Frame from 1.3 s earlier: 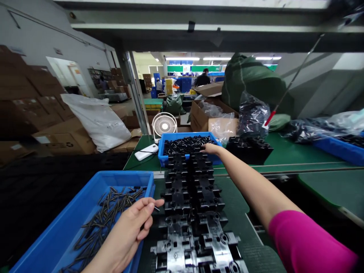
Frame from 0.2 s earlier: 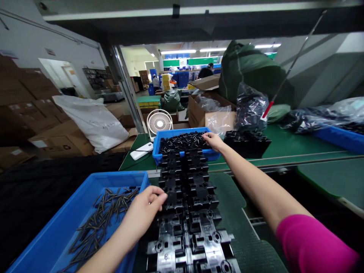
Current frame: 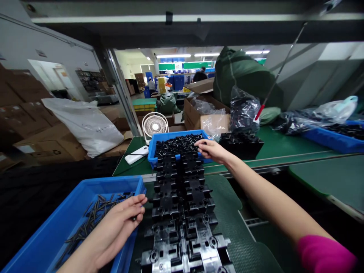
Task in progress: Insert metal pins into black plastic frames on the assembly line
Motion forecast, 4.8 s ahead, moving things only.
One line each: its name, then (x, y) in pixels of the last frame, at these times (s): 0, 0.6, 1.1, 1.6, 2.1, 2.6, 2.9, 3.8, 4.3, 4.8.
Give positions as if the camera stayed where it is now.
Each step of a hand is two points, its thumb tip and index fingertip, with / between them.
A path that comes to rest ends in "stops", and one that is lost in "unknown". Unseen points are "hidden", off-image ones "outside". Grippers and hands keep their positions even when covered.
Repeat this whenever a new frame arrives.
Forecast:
short metal pin: (135, 218) (136, 208) hidden hidden hidden hidden hidden hidden hidden hidden
short metal pin: (196, 145) (207, 191) (207, 194) (210, 193) (208, 192) hidden hidden hidden hidden hidden
left hand: (145, 207)/(146, 195) (140, 193)/(144, 194) (159, 191)/(158, 191) (160, 194)/(158, 194) (167, 196)/(170, 192) (206, 198)/(210, 198) (208, 199)/(209, 200) (154, 178)/(155, 176) (165, 182)/(165, 182) (164, 146)/(164, 146)
right hand: (198, 145)/(196, 147) (202, 195)/(201, 200) (216, 203)/(207, 201) (215, 196)/(210, 198) (214, 200)/(207, 199) (213, 198)/(206, 197) (222, 180)/(219, 191) (203, 180)/(198, 177) (202, 173)/(203, 170) (192, 179)/(192, 176)

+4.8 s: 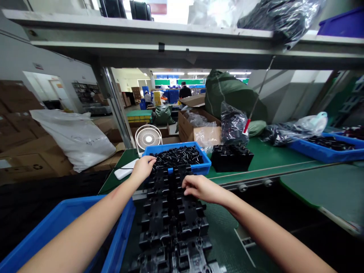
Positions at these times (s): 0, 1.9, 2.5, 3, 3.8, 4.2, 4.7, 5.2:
right hand: (184, 196)/(184, 192) (194, 162)/(191, 159) (190, 183)/(189, 178) (191, 173)/(189, 172) (186, 162)/(185, 162) (181, 164)/(183, 165) (157, 179)/(153, 173) (149, 181)/(154, 176)

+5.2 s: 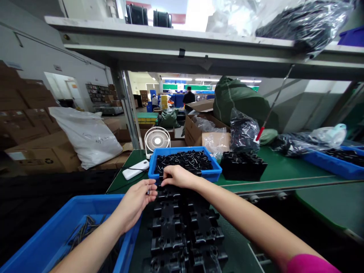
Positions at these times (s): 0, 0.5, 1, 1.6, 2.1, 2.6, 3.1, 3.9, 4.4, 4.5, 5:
left hand: (154, 183)/(156, 181) (169, 193)/(172, 190) (97, 256)/(102, 245) outside/(75, 271) (40, 260)/(53, 250) (40, 257)/(43, 249) (16, 260)/(50, 249) unknown
right hand: (161, 184)/(165, 179) (197, 166)/(199, 165) (173, 165)/(174, 167) (146, 186)/(149, 181) outside outside outside/(49, 268) outside unknown

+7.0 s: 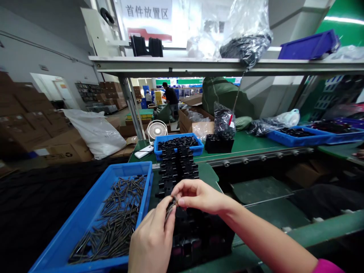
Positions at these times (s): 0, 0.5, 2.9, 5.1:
bunch of long metal springs: (170, 207) (174, 206) outside hidden
left hand: (174, 214)/(173, 199) (175, 204)/(180, 218) outside unknown
right hand: (180, 204)/(173, 197) (184, 209)/(176, 200) (239, 231)/(231, 219) outside

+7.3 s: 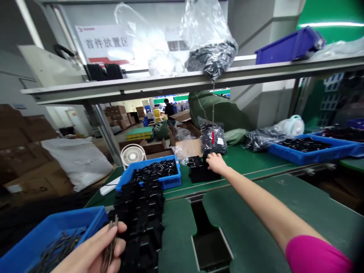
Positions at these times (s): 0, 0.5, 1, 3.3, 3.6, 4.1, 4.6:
group of black plastic frames: (204, 169) (230, 184) (338, 247) stops

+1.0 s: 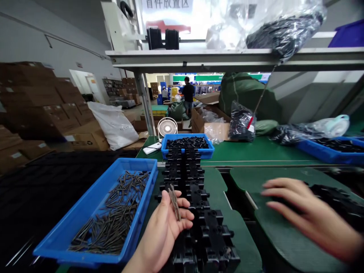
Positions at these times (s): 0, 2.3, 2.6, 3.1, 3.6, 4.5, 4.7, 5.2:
bunch of long metal springs: (175, 203) hidden (203, 228) (201, 227) (201, 224) (192, 215) stops
right hand: (272, 208)/(264, 196) (222, 232)/(214, 214) (217, 233)/(215, 217) (219, 226)/(214, 217) (220, 224)/(224, 228) (225, 224)/(226, 224) (225, 227)/(226, 226) (224, 228)/(224, 226)

